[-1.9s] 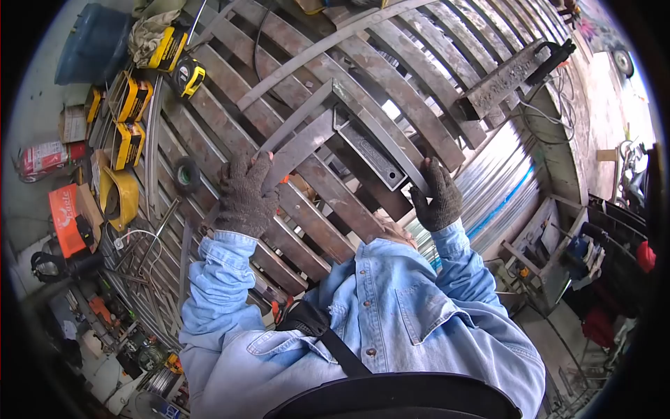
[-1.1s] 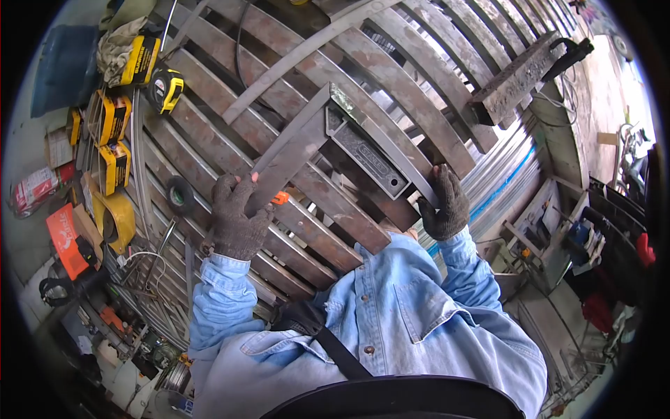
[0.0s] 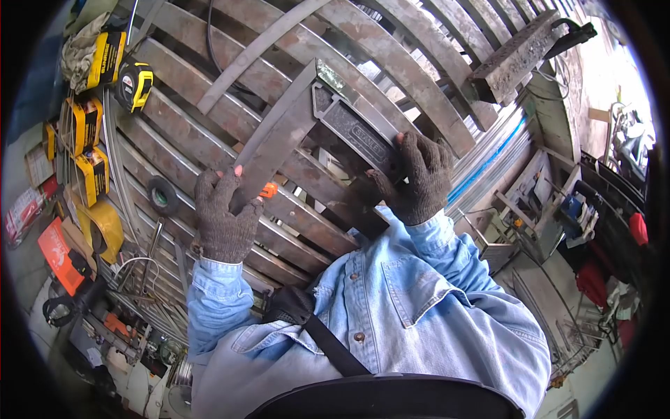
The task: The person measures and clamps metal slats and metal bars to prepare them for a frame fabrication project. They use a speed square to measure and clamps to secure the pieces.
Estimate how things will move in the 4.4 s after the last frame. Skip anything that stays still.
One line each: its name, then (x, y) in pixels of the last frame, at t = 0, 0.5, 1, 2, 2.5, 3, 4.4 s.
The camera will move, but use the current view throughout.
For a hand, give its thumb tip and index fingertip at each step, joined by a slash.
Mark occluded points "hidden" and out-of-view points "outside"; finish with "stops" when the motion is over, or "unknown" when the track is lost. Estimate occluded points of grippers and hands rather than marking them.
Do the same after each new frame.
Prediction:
metal try square with black handle: (306, 109) (295, 118) (268, 143) (262, 137) (286, 122) (298, 119) (294, 121)
left hand: (253, 205)/(239, 169) (252, 204)/(236, 169) (235, 245)/(188, 217) (217, 241)/(190, 221) (238, 231)/(207, 212) (244, 222)/(212, 205) (251, 215)/(213, 201)
right hand: (378, 175)/(407, 131) (372, 168)/(396, 127) (368, 168)/(391, 127) (367, 169)/(384, 132) (372, 168)/(390, 132) (371, 170)/(407, 122) (382, 176)/(401, 135)

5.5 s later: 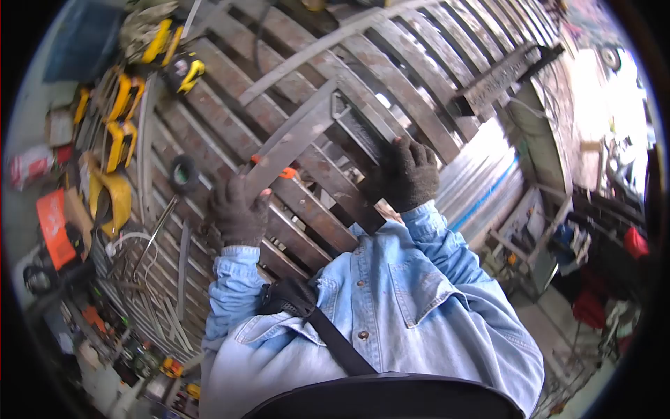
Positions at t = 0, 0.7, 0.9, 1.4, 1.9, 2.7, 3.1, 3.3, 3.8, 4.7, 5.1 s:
metal try square with black handle: (318, 120) (217, 183) (143, 215) (154, 214) outside hidden hidden hidden hidden hidden hidden
left hand: (270, 190)/(240, 175) (220, 229)/(201, 230) (182, 257)/(174, 261) (177, 249)/(165, 250) outside outside outside outside outside unknown
right hand: (386, 165)/(397, 138) (396, 151)/(396, 131) (406, 165)/(408, 147) (389, 282)/(396, 271) outside outside outside outside outside outside outside

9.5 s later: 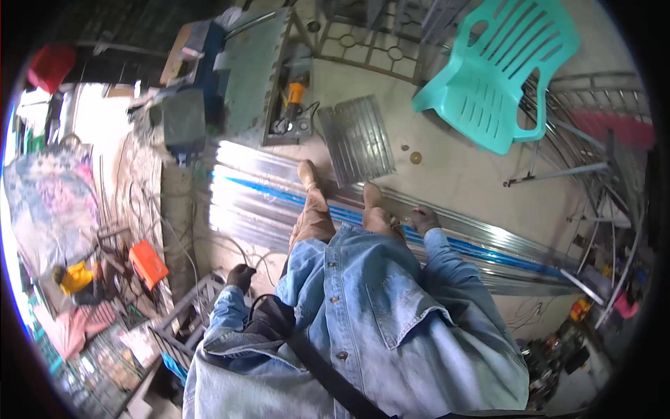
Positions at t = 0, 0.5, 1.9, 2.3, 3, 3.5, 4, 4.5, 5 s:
long gray leather welding glove: (173, 117) (173, 117) (173, 117) (173, 117) (173, 117) (173, 117) (173, 117) (156, 121) (138, 170)
thin welding rod: hidden hidden hidden hidden hidden (234, 342) (210, 301) (172, 247) (136, 172)
left hand: (253, 266)/(253, 267) (312, 312)/(312, 310) (349, 280)/(348, 287) (334, 285)/(333, 291) (199, 348)/(198, 335) (231, 361)/(236, 355) (217, 324)/(220, 322) (143, 248)/(160, 252) (141, 201)/(136, 205)
right hand: (410, 211)/(410, 211) (429, 188)/(435, 191) (283, 184)/(282, 181) (282, 192)/(284, 191) (210, 324)/(216, 323) (240, 335)/(232, 328) (209, 195)/(206, 193) (173, 95)/(176, 94) (164, 188)/(159, 176)

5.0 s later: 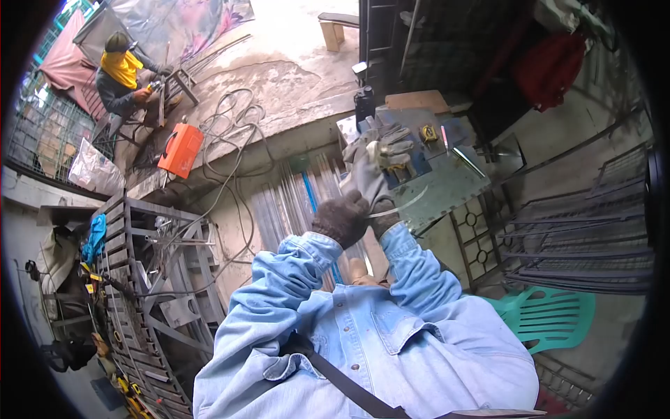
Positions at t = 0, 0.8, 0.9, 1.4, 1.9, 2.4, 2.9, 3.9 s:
long gray leather welding glove: (366, 173) (266, 229) (261, 226) (242, 215) (248, 197) (241, 195) (259, 206) (355, 237)
thin welding rod: (403, 205) (307, 256) (297, 253) (275, 265) (271, 267) (268, 269) (264, 271) (361, 291)
left hand: (368, 215)/(359, 210) (281, 274)/(277, 266) (274, 272)/(269, 264) (254, 281)/(246, 275) (246, 263)/(242, 257) (245, 277)/(241, 271) (253, 287)/(247, 281) (353, 296)/(350, 290)
right hand: (355, 205)/(358, 190) (231, 221)/(227, 222) (222, 208)/(217, 211) (213, 177)/(208, 184) (216, 161)/(214, 169) (197, 149)/(193, 151) (211, 154)/(208, 151) (343, 208)/(346, 198)

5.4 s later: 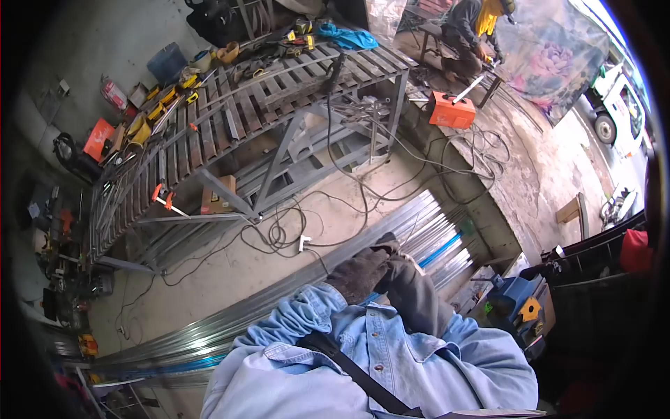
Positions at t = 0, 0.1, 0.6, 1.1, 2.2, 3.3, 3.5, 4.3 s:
long gray leather welding glove: (410, 288) (396, 285) (337, 282) (324, 280) (276, 239) (290, 171) (300, 150) (322, 47)
short dark and tan work glove: (385, 247) (373, 236) (304, 224) (276, 248) (207, 205) (249, 149) (251, 138) (278, 112)
left hand: (384, 267)/(384, 257) (355, 269)/(353, 263) (315, 306)/(320, 296) (259, 272)/(271, 275) (195, 188)/(181, 168) (249, 117)/(250, 105) (253, 99)/(254, 90) (294, 83)/(301, 90)
right hand: (385, 253)/(374, 241) (373, 247)/(363, 235) (305, 235)/(301, 248) (279, 290)/(277, 278) (239, 255)/(233, 237) (243, 174)/(252, 178) (254, 153)/(259, 160) (311, 35)/(296, 41)

